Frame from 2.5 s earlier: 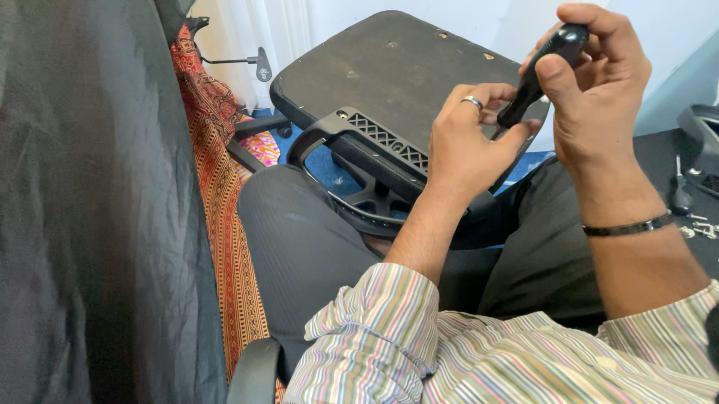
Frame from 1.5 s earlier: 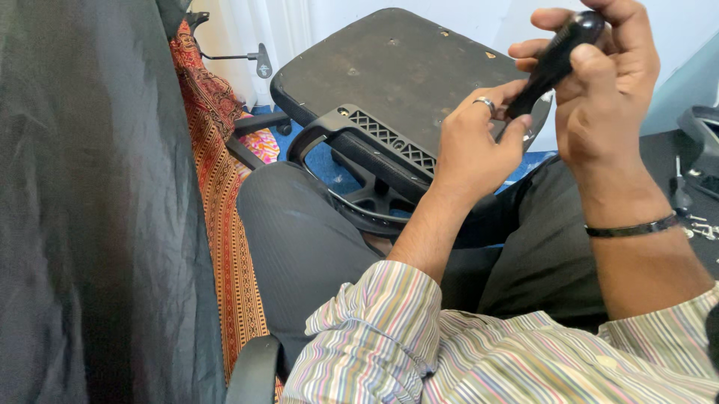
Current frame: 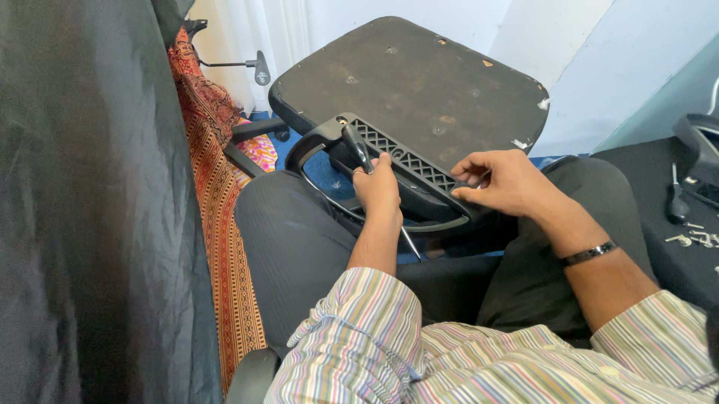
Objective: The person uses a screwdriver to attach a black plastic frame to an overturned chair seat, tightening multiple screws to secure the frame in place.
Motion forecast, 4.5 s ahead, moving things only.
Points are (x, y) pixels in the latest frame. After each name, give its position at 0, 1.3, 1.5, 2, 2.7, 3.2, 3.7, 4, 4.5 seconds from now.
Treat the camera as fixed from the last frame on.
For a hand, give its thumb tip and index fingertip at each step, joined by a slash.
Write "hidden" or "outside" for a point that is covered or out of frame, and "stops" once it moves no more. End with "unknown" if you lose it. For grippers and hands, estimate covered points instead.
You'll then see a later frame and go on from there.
long screwdriver with glossy black handle: (368, 166) (371, 171) (372, 170) (371, 170) (371, 171) (370, 169) (373, 166) (374, 165) (408, 144)
silver bolt: hidden (459, 189) (458, 189) (457, 188) (456, 188) (456, 186) (453, 182) (455, 179) (506, 125)
left hand: (384, 152)/(381, 163) (388, 154)/(385, 164) (388, 155)/(384, 164) (388, 156)/(384, 165) (387, 157)/(380, 163) (386, 156)/(378, 161) (393, 156)/(381, 159) (394, 155)/(381, 159) (421, 127)/(419, 134)
right hand: (464, 193)/(459, 177) (456, 185)/(461, 166) (462, 188)/(455, 167) (461, 187)/(454, 174) (459, 187)/(449, 181) (465, 187)/(460, 177) (455, 184)/(455, 178) (457, 183)/(450, 175) (513, 124)/(519, 117)

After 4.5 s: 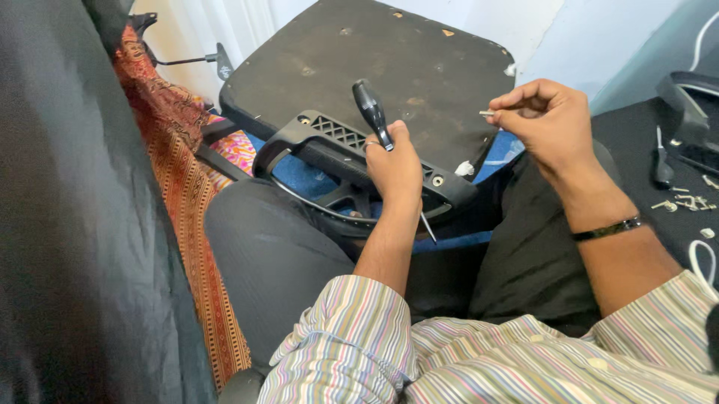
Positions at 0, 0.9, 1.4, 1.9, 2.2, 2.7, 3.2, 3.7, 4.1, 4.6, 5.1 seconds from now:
long screwdriver with glossy black handle: (385, 141) (634, 97) (620, 100) (611, 98) (643, 87) outside outside outside hidden hidden hidden
short screwdriver with ribbed black handle: (662, 158) (662, 158) (662, 158) (662, 158) (662, 158) (662, 158) (662, 158) (675, 150) (641, 125) (440, 107) (363, 174)
black plastic armrest frame: (354, 174) (354, 174) (354, 174) (354, 174) (354, 174) (354, 174) (354, 174) (354, 174) (361, 180) (358, 194) (362, 206)
black chair seat: (371, 88) (371, 88) (371, 88) (371, 88) (371, 88) (371, 88) (371, 88) (371, 88) (371, 88) (371, 88) (366, 111)
silver bolt: (489, 113) (688, 177) (674, 208) hidden hidden hidden hidden hidden hidden hidden hidden
left hand: (397, 123)/(397, 130) (652, 94)/(640, 97) (638, 93)/(629, 96) (629, 93)/(622, 97) (661, 78)/(653, 83) (717, 101)/(646, 102) (694, 103)/(643, 96) (494, 96)/(467, 56) (318, 121)/(241, 124) (284, 140)/(239, 137) (256, 127)/(211, 141)
right hand: (496, 112)/(502, 103) (693, 170)/(702, 167) (659, 212)/(680, 201) (701, 200)/(703, 198) (694, 151)/(672, 160) outside outside (647, 177)/(661, 166) (613, 147)/(646, 131) (438, 129)/(445, 128) (378, 205)/(378, 170)

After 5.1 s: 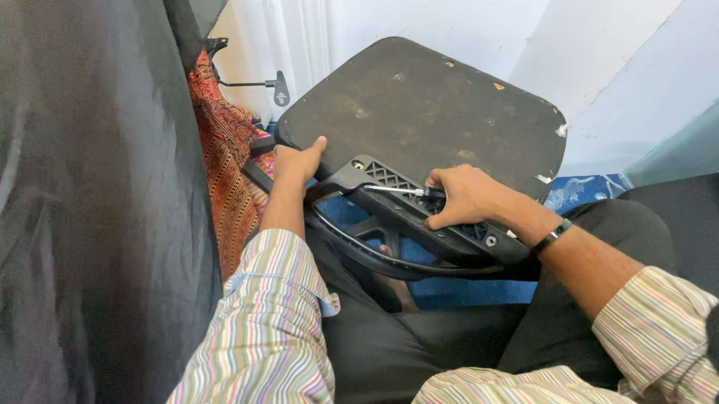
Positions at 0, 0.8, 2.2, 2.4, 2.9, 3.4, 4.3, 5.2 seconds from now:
short screwdriver with ribbed black handle: (420, 192) (535, 153) (689, 8) (523, 122) (475, 165) (487, 164) (560, 108) (478, 112)
black plastic armrest frame: (413, 222) (466, 195) (535, 97) (463, 101) (438, 119) (446, 121) (448, 111) (408, 142)
black chair seat: (425, 135) (421, 133) (415, 136) (418, 124) (409, 129) (397, 137) (406, 121) (359, 197)
left hand: (323, 141)/(280, 150) (312, 138)/(294, 154) (320, 157)/(313, 163) (336, 168)/(307, 179) (395, 208)/(359, 241) (397, 217)/(374, 226) (503, 226)/(500, 234) (382, 213)/(373, 180)
right hand: (433, 223)/(433, 190) (546, 226)/(503, 191) (609, 79)/(595, 68) (510, 142)/(505, 112) (480, 177)/(474, 153) (490, 186)/(472, 144) (540, 135)/(545, 99) (501, 94)/(528, 50)

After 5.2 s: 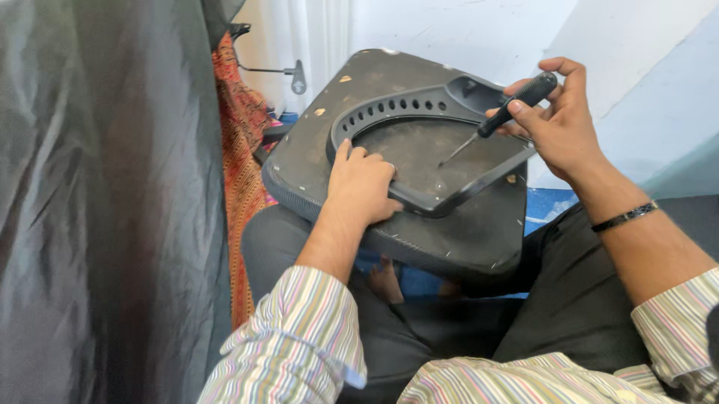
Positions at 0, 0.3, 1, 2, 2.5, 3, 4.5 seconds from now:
short screwdriver with ribbed black handle: (498, 118) (477, 137) (459, 151) (475, 142) (466, 146) (467, 157) (465, 145)
black plastic armrest frame: (427, 144) (420, 166) (421, 177) (416, 167) stops
left hand: (397, 208)/(391, 177) (454, 241)/(425, 209) (438, 190)/(434, 187) (462, 163)/(464, 129) (468, 174)/(461, 149) (470, 186)/(456, 163) (460, 171)/(455, 141)
right hand: (516, 106)/(544, 68) (486, 111)/(509, 73) (463, 133)/(486, 91) (500, 129)/(498, 98) (498, 133)/(491, 106) (488, 126)/(484, 119) (492, 129)/(484, 100)

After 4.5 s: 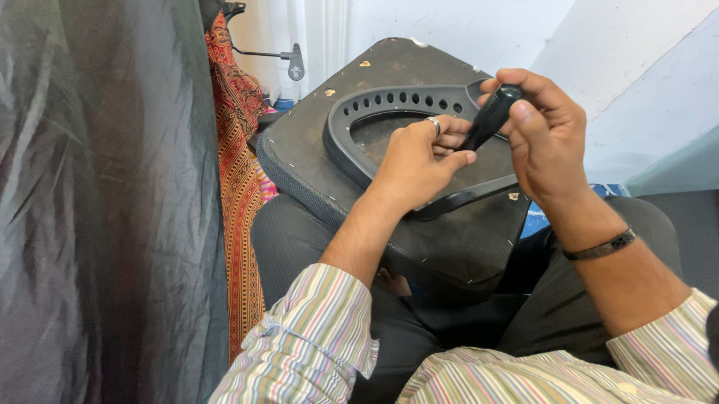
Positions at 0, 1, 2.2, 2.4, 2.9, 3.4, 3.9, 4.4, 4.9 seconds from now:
short screwdriver with ribbed black handle: (482, 128) (483, 133) (419, 81) (409, 81) (403, 81) (396, 91) (432, 134) (436, 147) (422, 121)
small dark screw: hidden hidden (432, 196) (433, 201) (432, 199) (430, 198) (436, 200) (441, 205) (444, 206)
left hand: (475, 155)/(470, 125) (482, 166)/(465, 143) (428, 97)/(416, 71) (417, 100)/(409, 79) (413, 97)/(405, 77) (409, 105)/(396, 89) (432, 151)/(417, 147) (439, 169)/(429, 184) (431, 126)/(418, 138)
right hand: (513, 111)/(505, 82) (508, 104)/(505, 75) (439, 194)/(440, 193) (440, 197)/(442, 194) (438, 197)/(440, 195) (437, 196)/(439, 193) (445, 197)/(441, 195) (448, 204)/(444, 201) (450, 203)/(449, 203)

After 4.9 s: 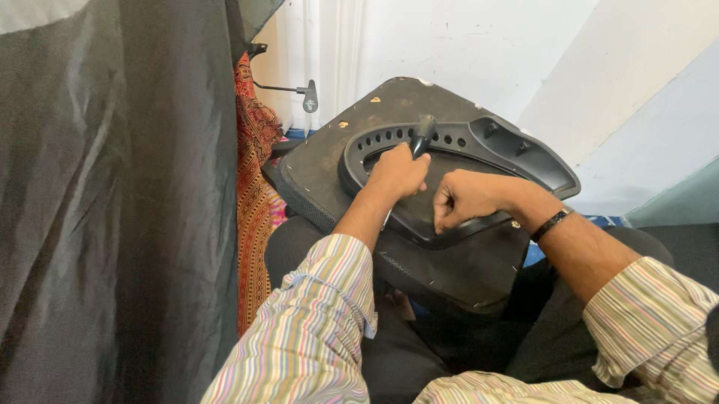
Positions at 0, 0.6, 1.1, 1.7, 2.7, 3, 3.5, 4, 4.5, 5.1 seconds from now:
short screwdriver with ribbed black handle: (417, 150) (395, 138) (349, 187) (383, 223) (396, 243) (411, 238) (365, 193) (380, 191) (446, 123) (461, 152)
black plastic armrest frame: (455, 176) (455, 176) (455, 176) (441, 165) (441, 180) (452, 182) (452, 182) (452, 182) (452, 182) (455, 189)
small dark screw: (438, 232) (437, 228) (441, 224) hidden hidden (432, 215) (430, 207) (433, 214) stops
left hand: (425, 155)/(413, 166) (409, 133)/(405, 144) (362, 168)/(365, 189) (410, 200)/(410, 214) (426, 234)/(416, 248) (434, 222)/(434, 253) (358, 192)/(379, 213) (366, 189)/(386, 197) (382, 193)/(344, 196) (391, 202)/(358, 204)
right hand: (444, 230)/(443, 229) (445, 223)/(440, 223) (446, 222)/(444, 222) (442, 192)/(433, 195) (452, 221)/(445, 216) (440, 218)/(441, 215) (438, 209)/(427, 202) (413, 183)/(399, 168) (459, 92)/(473, 58) (472, 125)/(501, 93)

